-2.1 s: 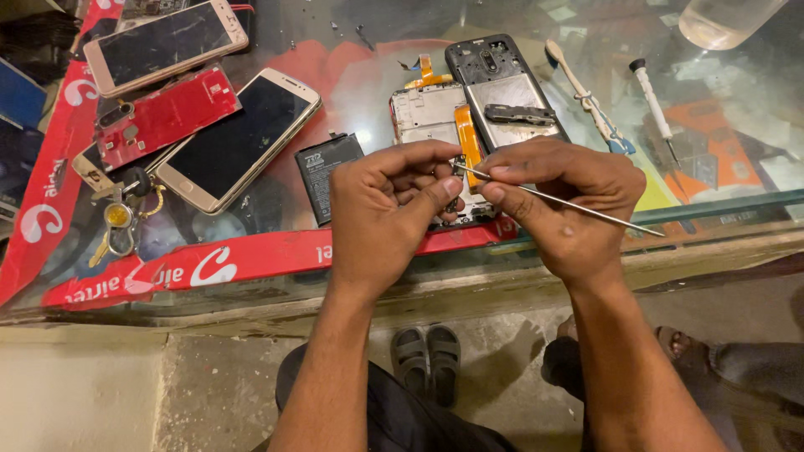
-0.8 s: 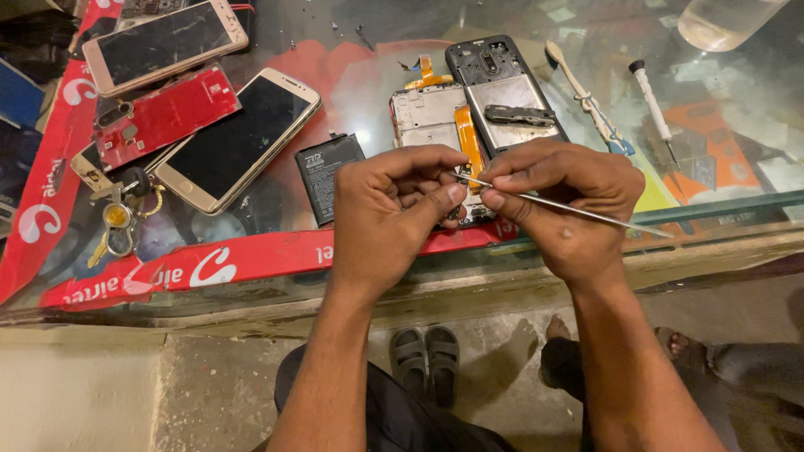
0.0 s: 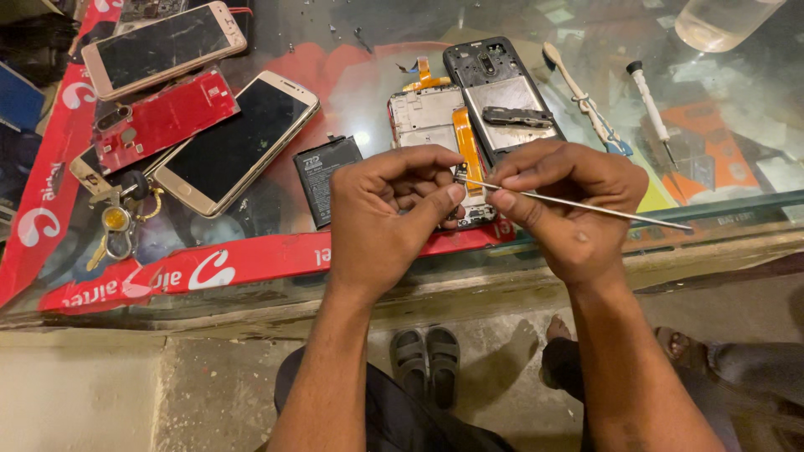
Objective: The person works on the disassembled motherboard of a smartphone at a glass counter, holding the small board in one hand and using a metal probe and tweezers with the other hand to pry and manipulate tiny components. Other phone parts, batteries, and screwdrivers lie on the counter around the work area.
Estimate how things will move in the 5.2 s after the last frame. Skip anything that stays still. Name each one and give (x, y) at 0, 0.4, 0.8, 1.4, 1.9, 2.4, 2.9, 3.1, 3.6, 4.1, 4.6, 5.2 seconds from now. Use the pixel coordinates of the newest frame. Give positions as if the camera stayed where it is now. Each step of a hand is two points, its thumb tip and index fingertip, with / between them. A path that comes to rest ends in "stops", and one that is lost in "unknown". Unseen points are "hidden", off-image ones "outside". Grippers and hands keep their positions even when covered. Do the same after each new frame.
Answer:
metal tweezers: (574, 203) (583, 201) (577, 205) (581, 220) (582, 216) (590, 216) (585, 217) stops
left hand: (458, 189)/(461, 162) (458, 186)/(458, 161) (460, 189)/(459, 161) (462, 187)/(457, 157) (462, 187)/(458, 156) (464, 195)/(458, 144) (464, 194)/(459, 146) (464, 194)/(460, 147) (465, 193)/(458, 149) stops
right hand: (498, 194)/(516, 190) (513, 183)/(528, 188) (505, 190)/(518, 191) (501, 191)/(502, 175) (489, 192)/(495, 180) (496, 189)/(499, 183) (492, 188)/(501, 180) (490, 188)/(499, 182) (491, 187)/(500, 177) (493, 184)/(500, 177) (487, 185)/(494, 181) (491, 185)/(502, 178)

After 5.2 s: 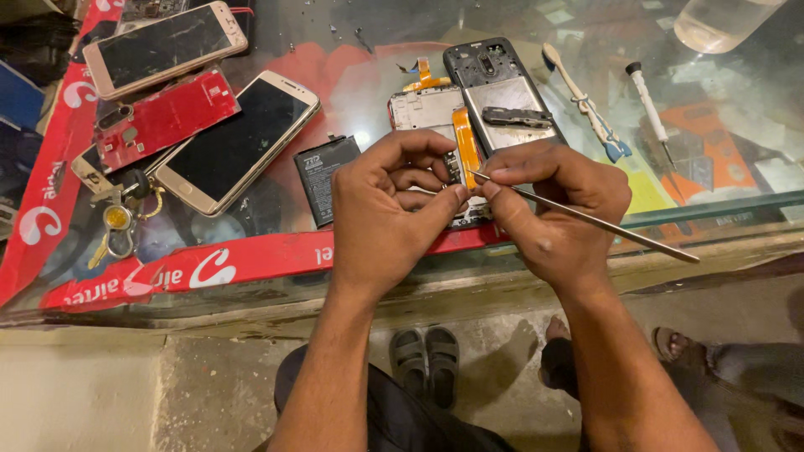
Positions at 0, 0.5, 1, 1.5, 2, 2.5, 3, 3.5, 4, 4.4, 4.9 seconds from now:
metal tweezers: (583, 216) (592, 217) (552, 231) (565, 227) (560, 227) (571, 218) (581, 216) (579, 226) (570, 219) (572, 220) (560, 223)
small black circuit board: (452, 169) (450, 171) (444, 176) (460, 168) (455, 168) (457, 162) (466, 160) (460, 162) stops
left hand: (464, 188)/(452, 149) (461, 187)/(449, 148) (452, 179)/(430, 167) (450, 168)/(452, 154) (435, 146)/(449, 156) (425, 145)/(416, 137) (457, 167)/(454, 138) (466, 179)/(458, 131) (461, 177)/(455, 126) (455, 176)/(454, 133) (458, 189)/(458, 127)
right hand: (490, 185)/(502, 178) (500, 184)/(507, 176) (472, 182)/(476, 148) (478, 168)/(487, 146) (476, 171)/(482, 152) (489, 161)/(490, 145) (500, 160)/(495, 146) (497, 179)/(496, 158) (484, 192)/(495, 158) (482, 193)/(497, 172) (473, 196)/(487, 176)

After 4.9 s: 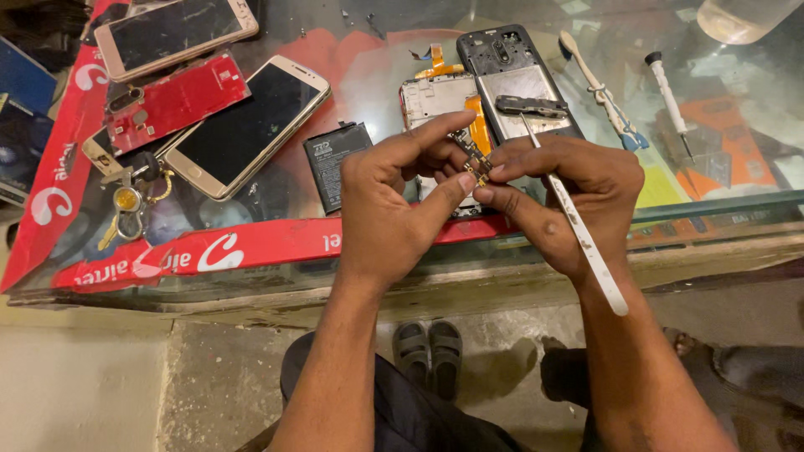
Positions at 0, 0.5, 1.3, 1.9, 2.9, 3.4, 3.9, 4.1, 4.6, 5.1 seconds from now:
metal tweezers: (572, 216) (583, 206) (582, 215) (611, 205) (582, 211) (594, 207) (595, 212) (591, 213) (591, 211) (596, 217)
small black circuit board: (471, 156) (477, 150) (474, 154) (461, 160) (467, 171) (469, 174) (473, 172) (473, 168) (475, 169) (483, 167)
left hand: (468, 179)/(470, 116) (458, 152)/(460, 136) (469, 164)/(464, 131) (458, 170)/(469, 125) (459, 174)/(477, 133) (457, 180)/(481, 149) (464, 170)/(468, 136) (458, 160)/(463, 141) (450, 165)/(460, 148) (462, 169)/(464, 159)
right hand: (483, 187)/(499, 167) (504, 155)/(508, 140) (495, 169)/(506, 142) (547, 164)/(530, 136) (514, 177)/(518, 175) (514, 176)/(525, 176) (514, 163)/(520, 147) (499, 171)/(518, 161) (507, 156)/(518, 157) (520, 167)/(516, 152)

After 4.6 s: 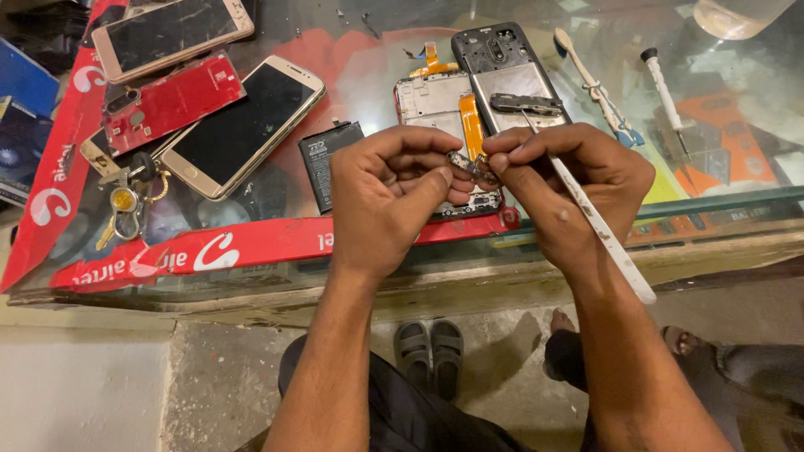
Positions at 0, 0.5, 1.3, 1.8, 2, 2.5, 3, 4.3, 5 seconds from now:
metal tweezers: (587, 208) (591, 215) (616, 214) (578, 214) (579, 214) (593, 206) (594, 195) (581, 203) (588, 184)
left hand: (445, 164)/(456, 146) (458, 167)/(459, 158) (455, 161)/(464, 132) (458, 168)/(468, 133) (458, 166)/(470, 136) (459, 168)/(475, 140) (466, 182)/(471, 133) (459, 177)/(464, 137) (461, 183)/(468, 154)
right hand: (503, 154)/(514, 155) (515, 165)/(511, 150) (544, 169)/(520, 141) (510, 181)/(518, 177) (508, 180)/(517, 175) (511, 181)/(514, 176) (510, 170)/(516, 171) (503, 176)/(516, 174) (508, 173)/(509, 173)

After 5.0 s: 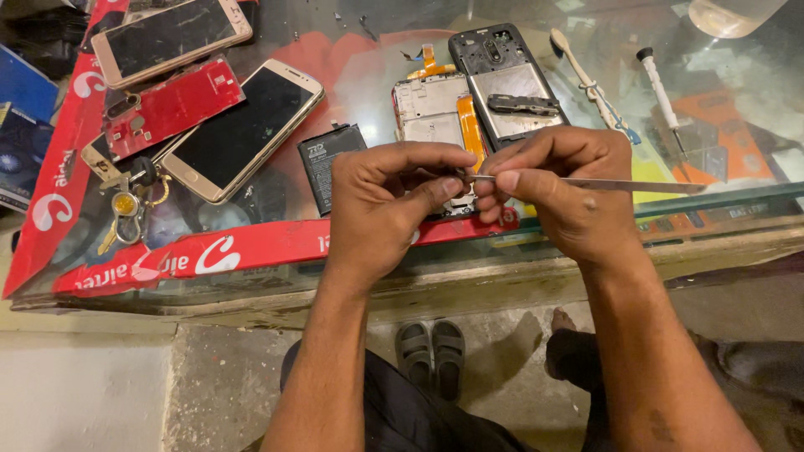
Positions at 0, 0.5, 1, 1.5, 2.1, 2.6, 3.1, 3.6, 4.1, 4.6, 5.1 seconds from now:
metal tweezers: (587, 183) (593, 180) (588, 192) (626, 155) (547, 235) (548, 236) (553, 232) stops
small black circuit board: (461, 177) (462, 169) (469, 172) (464, 169) (450, 158) stops
left hand: (460, 184)/(466, 155) (463, 179)/(466, 140) (466, 180)/(468, 147) (466, 174)/(465, 146) (449, 163)/(462, 125) (447, 163)/(460, 124) (449, 165)/(462, 131) stops
right hand: (507, 173)/(507, 173) (520, 168)/(522, 168) (508, 171)/(511, 163) (570, 131)/(562, 135) (492, 183)/(499, 164) (486, 186)/(495, 170) (487, 182)/(497, 170) stops

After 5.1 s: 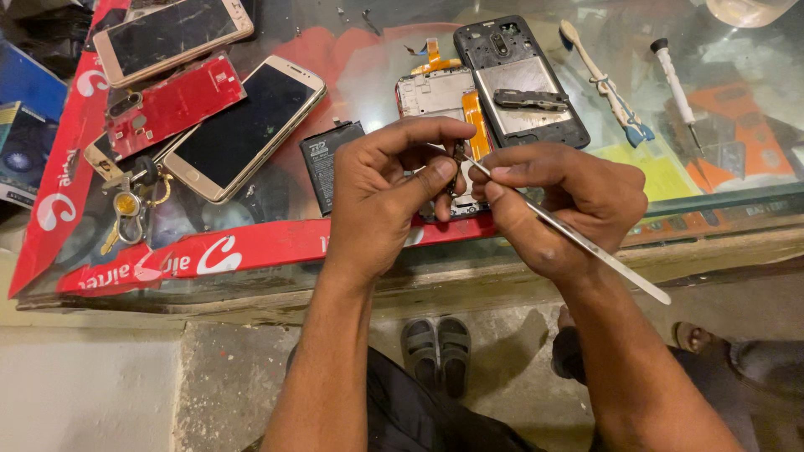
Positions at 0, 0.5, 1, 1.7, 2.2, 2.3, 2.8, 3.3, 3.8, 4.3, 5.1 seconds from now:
metal tweezers: (567, 231) (566, 232) (565, 234) (567, 221) (578, 217) (576, 226) (607, 221) (564, 224) (571, 215) (572, 228) (572, 232)
left hand: (453, 164)/(466, 132) (452, 164)/(465, 132) (452, 166)/(465, 133) (463, 172)/(472, 126) (470, 176)/(472, 129) (470, 176)/(470, 128) (446, 185)/(469, 114) (459, 169)/(459, 116) (441, 145)/(442, 130) (435, 141)/(439, 140) (469, 161)/(455, 158)
right hand: (498, 176)/(507, 166) (492, 181)/(503, 172) (494, 180)/(506, 174) (497, 173)/(505, 162) (498, 171)/(507, 162) (500, 176)/(510, 165) (520, 161)/(514, 147) (487, 175)/(497, 151) (500, 145)/(505, 133) (486, 160)/(507, 124) (487, 160)/(501, 140)

